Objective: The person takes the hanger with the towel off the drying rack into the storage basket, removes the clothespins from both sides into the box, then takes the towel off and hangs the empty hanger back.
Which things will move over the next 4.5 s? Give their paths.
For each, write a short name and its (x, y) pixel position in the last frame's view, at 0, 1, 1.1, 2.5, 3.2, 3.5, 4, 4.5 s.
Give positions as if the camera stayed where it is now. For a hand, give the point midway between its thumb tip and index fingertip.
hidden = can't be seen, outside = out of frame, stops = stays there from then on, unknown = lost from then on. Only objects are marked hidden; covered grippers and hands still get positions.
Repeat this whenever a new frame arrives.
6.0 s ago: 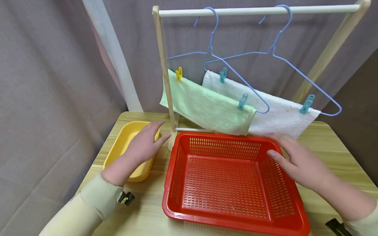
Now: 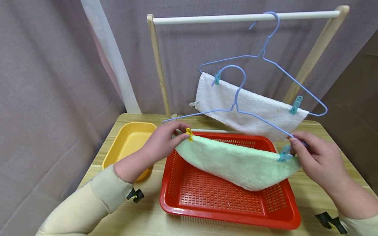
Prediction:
light green towel: (237, 163) (232, 161) (232, 161) (234, 159) (233, 158) stops
yellow clothespin: (190, 134) (166, 117) (162, 117) hidden hidden hidden hidden hidden
left hand: (196, 133) (171, 115) (167, 114) (150, 133) (152, 135) (152, 135) (161, 126) (169, 132)

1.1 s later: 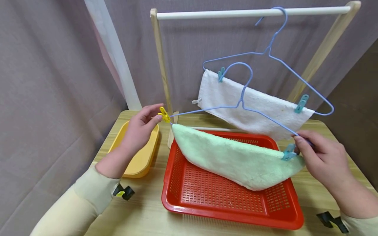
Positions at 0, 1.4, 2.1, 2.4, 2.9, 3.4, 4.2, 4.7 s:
light green towel: (235, 161) (237, 158) (236, 157) (235, 157) (234, 156) (235, 156) (236, 154) (232, 153)
yellow clothespin: (165, 115) hidden hidden hidden hidden hidden hidden (146, 132)
teal clothespin: (289, 152) (292, 151) (290, 151) (290, 150) (288, 149) (288, 149) (287, 148) (284, 146)
left hand: (170, 111) (151, 131) (154, 133) (154, 133) (163, 124) (171, 130) (192, 135) (207, 133)

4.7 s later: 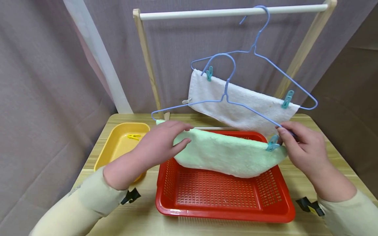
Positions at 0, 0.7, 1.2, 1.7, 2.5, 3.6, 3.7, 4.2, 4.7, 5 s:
light green towel: (223, 152) (228, 154) (233, 160) (237, 167) (240, 168) (190, 141) (190, 141) (193, 143) stops
left hand: (198, 135) (228, 139) (247, 141) (269, 140) (281, 142) (280, 145) (280, 144) (278, 143) (276, 142) (276, 140)

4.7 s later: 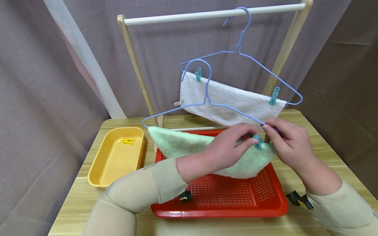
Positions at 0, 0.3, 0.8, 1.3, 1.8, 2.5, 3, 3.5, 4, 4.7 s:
blue wire hanger: (207, 99) (207, 98) (207, 96) (208, 95) (209, 95) (212, 95) (215, 94) stops
light green towel: (184, 144) (184, 144) (183, 143) (183, 142) (220, 155) (218, 152) stops
teal clothespin: (258, 142) (258, 140) (255, 135) (252, 133) (224, 126) (175, 124) (146, 119) (127, 121) (126, 137) hidden
left hand: (264, 139) (263, 136) (259, 133) (257, 132) (235, 125) (187, 122) (158, 117) (139, 121) (138, 138) (134, 148)
right hand: (269, 127) (269, 127) (269, 125) (269, 125) (269, 125) (272, 125) (275, 126) (276, 127) (274, 126) (273, 125)

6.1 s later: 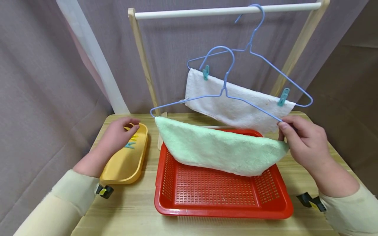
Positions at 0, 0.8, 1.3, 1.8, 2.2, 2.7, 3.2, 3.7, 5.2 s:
blue wire hanger: (224, 91) (227, 88) (231, 90) (234, 87) (235, 87) (235, 88) (244, 79) (246, 76) (240, 85)
light green towel: (221, 148) (222, 148) (221, 148) (223, 146) (226, 148) (228, 149) (230, 145) (229, 143) (228, 150)
left hand: (147, 125) (160, 125) (165, 126) (168, 126) (172, 129) (175, 134) (178, 139) (177, 139) (174, 131)
right hand: (285, 125) (289, 124) (293, 128) (295, 126) (295, 127) (296, 125) (300, 123) (301, 123) (300, 129)

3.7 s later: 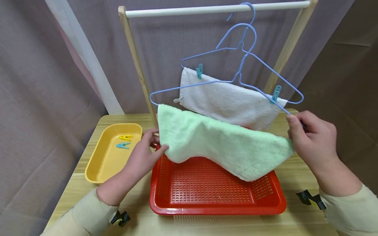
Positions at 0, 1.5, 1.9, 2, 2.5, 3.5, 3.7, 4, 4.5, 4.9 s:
blue wire hanger: (239, 75) (234, 83) (237, 81) (240, 79) (240, 78) (237, 83) (236, 84) (234, 85) (236, 83) (240, 79)
light green towel: (223, 141) (222, 148) (223, 149) (225, 148) (224, 149) (219, 153) (219, 154) (220, 154) (221, 155) (225, 154)
left hand: (172, 138) (169, 131) (171, 136) (171, 138) (171, 142) (161, 119) (160, 118) (162, 120) (168, 134) (175, 146)
right hand: (293, 120) (292, 125) (293, 125) (295, 124) (295, 123) (293, 129) (292, 129) (290, 129) (290, 128) (290, 126)

